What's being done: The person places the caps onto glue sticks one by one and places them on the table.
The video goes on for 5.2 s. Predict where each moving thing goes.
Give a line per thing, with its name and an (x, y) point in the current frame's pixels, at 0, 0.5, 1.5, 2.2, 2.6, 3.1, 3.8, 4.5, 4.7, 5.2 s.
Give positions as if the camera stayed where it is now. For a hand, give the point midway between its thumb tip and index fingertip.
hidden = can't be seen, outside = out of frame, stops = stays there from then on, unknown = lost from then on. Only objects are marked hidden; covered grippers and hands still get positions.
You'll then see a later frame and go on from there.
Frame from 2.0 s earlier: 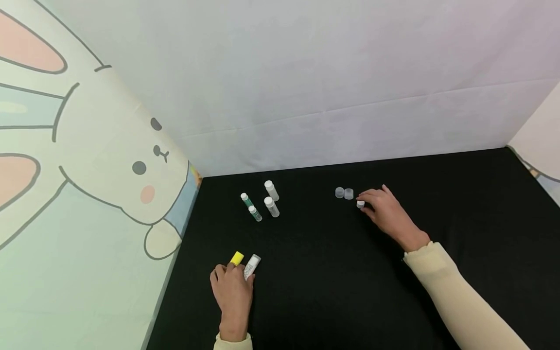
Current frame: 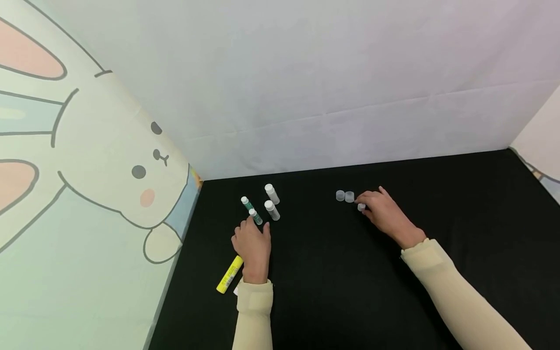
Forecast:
green glue stick: (255, 217) (255, 217) (254, 216) (254, 217) (256, 218) (262, 223) (266, 224) (273, 228) (279, 229) (286, 230)
small white cap: (361, 207) (361, 207) (361, 210) (357, 212) (355, 213) (352, 215) (349, 216) (345, 217) (342, 219) (331, 223)
left hand: (260, 223) (256, 222) (253, 216) (252, 215) (255, 215) (261, 221) (266, 222) (277, 224) (281, 227) (289, 230)
right hand: (363, 209) (362, 209) (362, 210) (359, 215) (356, 215) (353, 217) (351, 217) (346, 219) (343, 221) (332, 225)

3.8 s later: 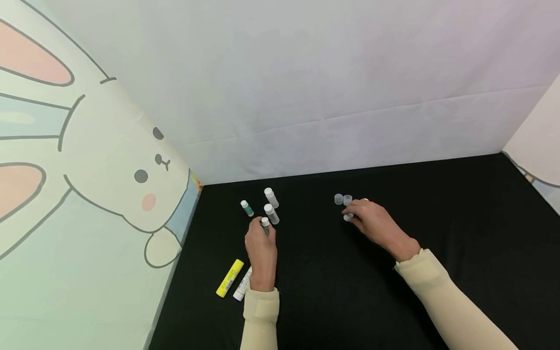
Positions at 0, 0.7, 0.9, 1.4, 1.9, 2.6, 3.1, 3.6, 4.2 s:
green glue stick: (266, 227) (273, 230) (279, 231) (286, 232) (293, 232) (303, 235) stops
small white cap: (347, 218) (343, 219) (340, 221) (330, 224) (323, 226) (315, 234) stops
left hand: (266, 224) (277, 226) (281, 229) (289, 232) (297, 233) (307, 235) (310, 236) stops
right hand: (349, 219) (345, 221) (342, 223) (330, 227) (324, 229) (318, 238) stops

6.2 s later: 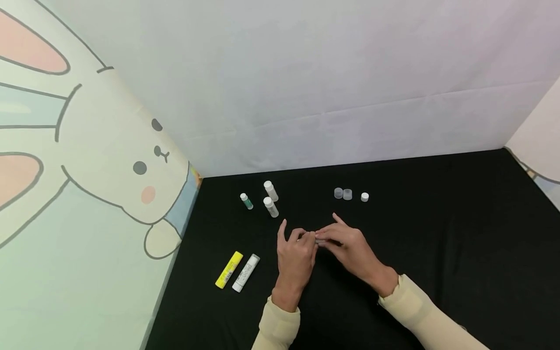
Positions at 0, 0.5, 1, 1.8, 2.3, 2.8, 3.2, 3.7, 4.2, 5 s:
green glue stick: (313, 240) (307, 244) (300, 249) (282, 257) (275, 261) (270, 264) (267, 267) (265, 271) stops
small white cap: (318, 241) (314, 243) (307, 245) (289, 250) (282, 253) (276, 256) (273, 259) (270, 262) (268, 266) (270, 266)
left hand: (318, 240) (310, 243) (305, 248) (286, 259) (278, 262) (272, 266) (269, 270) (266, 274) (264, 279) (263, 278)
right hand: (320, 245) (313, 248) (307, 251) (309, 252) (313, 249) (326, 239) (338, 231) (349, 223) (358, 215) (365, 212)

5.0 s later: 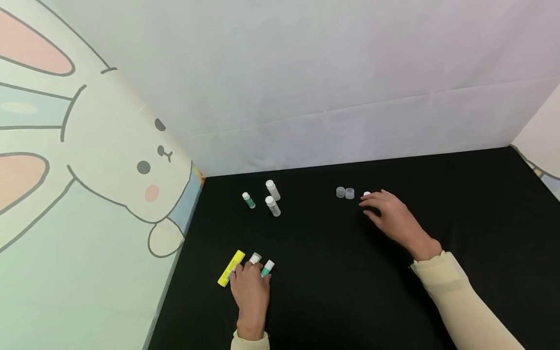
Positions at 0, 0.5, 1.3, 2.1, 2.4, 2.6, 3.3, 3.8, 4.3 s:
left hand: (265, 277) (267, 262) (262, 227) (266, 215) (268, 212) (270, 210) stops
right hand: (367, 211) (370, 208) (373, 203) (367, 197) (362, 196) (359, 194) (352, 195) stops

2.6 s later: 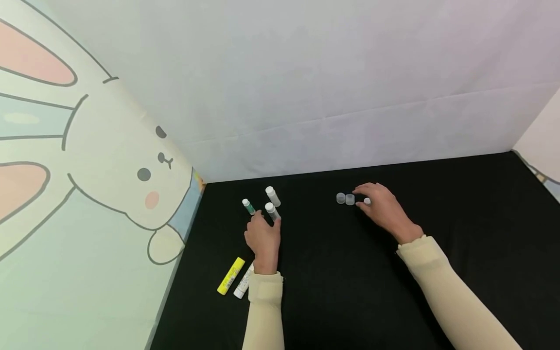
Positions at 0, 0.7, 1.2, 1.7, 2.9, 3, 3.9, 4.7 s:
white glue stick: (273, 212) (271, 211) (271, 211) (271, 212) (288, 220) (291, 222) (304, 226) (312, 230)
clear plastic cap: (350, 199) (350, 200) (349, 199) (348, 200) (350, 202) (349, 202) (346, 207) (331, 222)
left hand: (270, 216) (273, 213) (274, 213) (273, 214) (292, 220) (294, 221) (308, 228) (314, 230)
right hand: (359, 200) (352, 201) (350, 200) (350, 201) (352, 202) (351, 201) (344, 212) (332, 227)

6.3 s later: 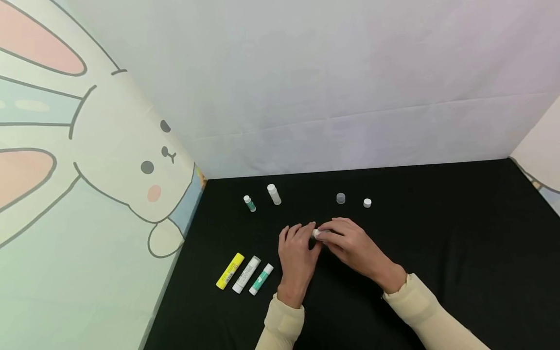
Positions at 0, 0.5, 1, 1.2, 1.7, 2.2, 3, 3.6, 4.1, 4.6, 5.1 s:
white glue stick: (315, 235) (318, 237) (320, 238) (321, 239) (321, 244) (321, 246) (316, 250) (310, 254) (303, 260) (297, 264) (286, 270)
clear plastic cap: (320, 233) (323, 236) (327, 238) (327, 238) (326, 244) (326, 246) (325, 249) (321, 252) (314, 254) (306, 258) (294, 264)
left hand: (321, 234) (323, 236) (326, 239) (326, 240) (324, 245) (323, 248) (320, 251) (316, 255) (309, 261) (302, 267) (289, 276)
right hand: (322, 243) (324, 244) (328, 244) (328, 244) (327, 249) (325, 251) (320, 255) (314, 258) (310, 261) (303, 263) (312, 255)

